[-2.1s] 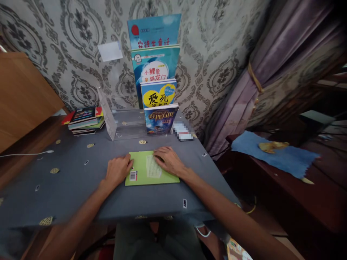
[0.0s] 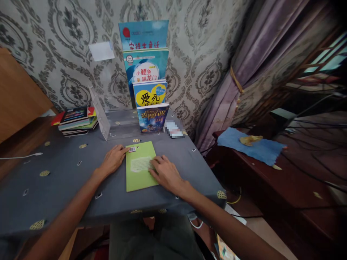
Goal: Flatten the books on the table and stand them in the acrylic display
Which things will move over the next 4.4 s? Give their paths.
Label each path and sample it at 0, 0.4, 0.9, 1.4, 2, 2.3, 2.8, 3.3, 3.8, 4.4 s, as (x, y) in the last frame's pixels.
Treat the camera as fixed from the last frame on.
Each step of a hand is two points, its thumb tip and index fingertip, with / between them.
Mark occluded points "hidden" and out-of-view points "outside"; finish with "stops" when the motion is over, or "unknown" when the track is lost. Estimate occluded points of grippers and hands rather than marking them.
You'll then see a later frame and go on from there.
left hand: (125, 154)/(131, 150) (131, 152)/(134, 149) (130, 152)/(133, 149) (130, 152)/(133, 148) (130, 152)/(133, 148) (130, 151)/(133, 148) (132, 152)/(134, 147) (146, 153)/(148, 147) (155, 152)/(157, 146) (155, 152)/(157, 147)
right hand: (151, 168)/(151, 166) (139, 159)/(137, 156) (140, 155)/(138, 148) (149, 151)/(147, 146) (150, 151)/(147, 147) (150, 151)/(147, 147) (152, 149)/(147, 146) (156, 147)/(148, 140) (159, 143)/(152, 135) (157, 145)/(151, 140)

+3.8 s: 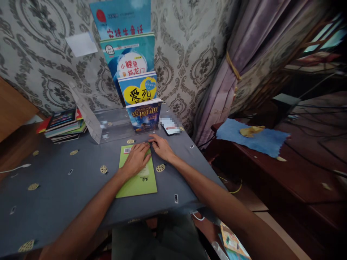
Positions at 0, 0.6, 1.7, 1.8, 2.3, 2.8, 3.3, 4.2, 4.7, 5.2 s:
left hand: (150, 153)/(152, 146) (150, 153)/(152, 147) (127, 151)/(130, 151) (127, 151)/(130, 151) (128, 152)/(131, 151) (142, 156)/(147, 151) (147, 173)/(156, 169) (151, 193)/(159, 189) (153, 190)/(160, 184) (154, 185)/(161, 180)
right hand: (154, 143)/(146, 135) (152, 145)/(145, 140) (150, 148)/(143, 145) (150, 147)/(144, 144) (150, 145)/(144, 142) (150, 144)/(144, 141) (150, 144)/(144, 142) (149, 145)/(145, 144) (148, 147)/(143, 146) (148, 148)/(142, 148)

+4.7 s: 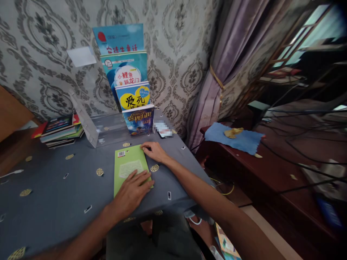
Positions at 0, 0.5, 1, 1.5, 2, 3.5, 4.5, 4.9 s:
green paperback with a girl on the front cover: (131, 170) (132, 170) (131, 169) (132, 169) (133, 167) (122, 163) (127, 164) (128, 164)
left hand: (148, 189)/(155, 183) (149, 184)/(155, 179) (149, 184)/(155, 180) (148, 185)/(155, 180) (148, 188)/(156, 180) (149, 167)/(152, 160) (110, 157)/(114, 151) (108, 158)/(112, 155)
right hand: (143, 149)/(138, 148) (143, 150)/(138, 150) (143, 150)/(138, 151) (143, 151)/(138, 150) (143, 151)/(138, 150) (140, 145)/(138, 146) (123, 194)/(116, 178) (135, 184)/(123, 170)

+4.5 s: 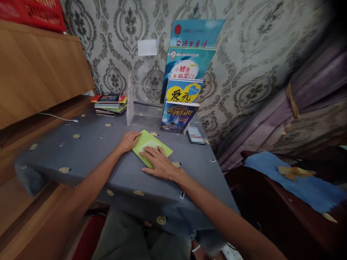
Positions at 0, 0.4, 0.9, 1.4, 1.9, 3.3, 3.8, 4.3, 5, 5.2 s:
left hand: (138, 137)/(142, 134) (137, 137)/(140, 136) (138, 137)/(138, 140) (138, 137)/(138, 140) (140, 139)/(140, 139) (148, 148)/(150, 142) (160, 166)/(166, 154) (162, 160)/(169, 156) stops
right hand: (141, 170)/(139, 155) (153, 168)/(146, 152) (156, 155)/(156, 145) (156, 155)/(160, 143) (157, 153)/(161, 142) (173, 144)/(168, 142) (175, 144)/(169, 141) (174, 142)/(169, 140) stops

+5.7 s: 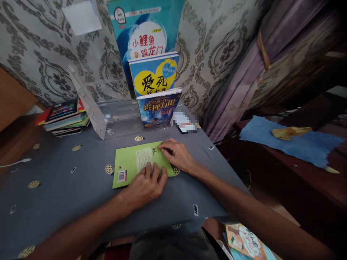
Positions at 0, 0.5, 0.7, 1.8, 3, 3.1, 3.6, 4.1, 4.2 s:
green paperback with a girl on the front cover: (142, 163) (140, 164) (140, 164) (140, 165) (132, 158) (134, 155) (145, 157) stops
left hand: (157, 177)/(163, 168) (159, 179)/(161, 169) (159, 178)/(161, 169) (159, 178)/(164, 170) (145, 156)/(152, 148) (145, 153)/(150, 146) (147, 156)/(155, 147) (125, 130)/(130, 126) (123, 126)/(128, 124)
right hand: (163, 149)/(155, 149) (169, 171)/(161, 172) (168, 166)/(160, 167) (164, 148)/(155, 147) (162, 154)/(156, 149) (160, 158)/(155, 149) (164, 152)/(158, 147) (167, 161)/(162, 158) (167, 162)/(164, 162)

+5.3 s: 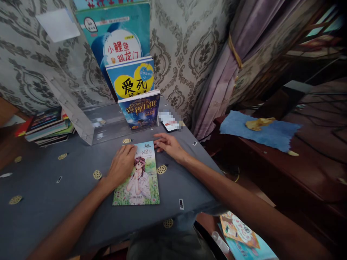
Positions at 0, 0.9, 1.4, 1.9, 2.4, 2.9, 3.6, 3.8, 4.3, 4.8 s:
left hand: (132, 154)/(138, 148) (144, 152)/(154, 144) (147, 181)/(159, 181) (149, 199)/(160, 192) (151, 193)/(160, 189) (134, 152)/(139, 149) (134, 152)/(139, 149) (134, 153)/(139, 149) (132, 153)/(137, 148) (126, 151)/(127, 144)
right hand: (154, 143)/(153, 137) (155, 145)/(152, 139) (154, 144)/(152, 139) (154, 144)/(151, 139) (153, 150)/(145, 147) (153, 167)/(146, 169) (153, 226)/(137, 213) (160, 218)/(146, 207) (144, 161)/(137, 156) (144, 147)/(139, 142)

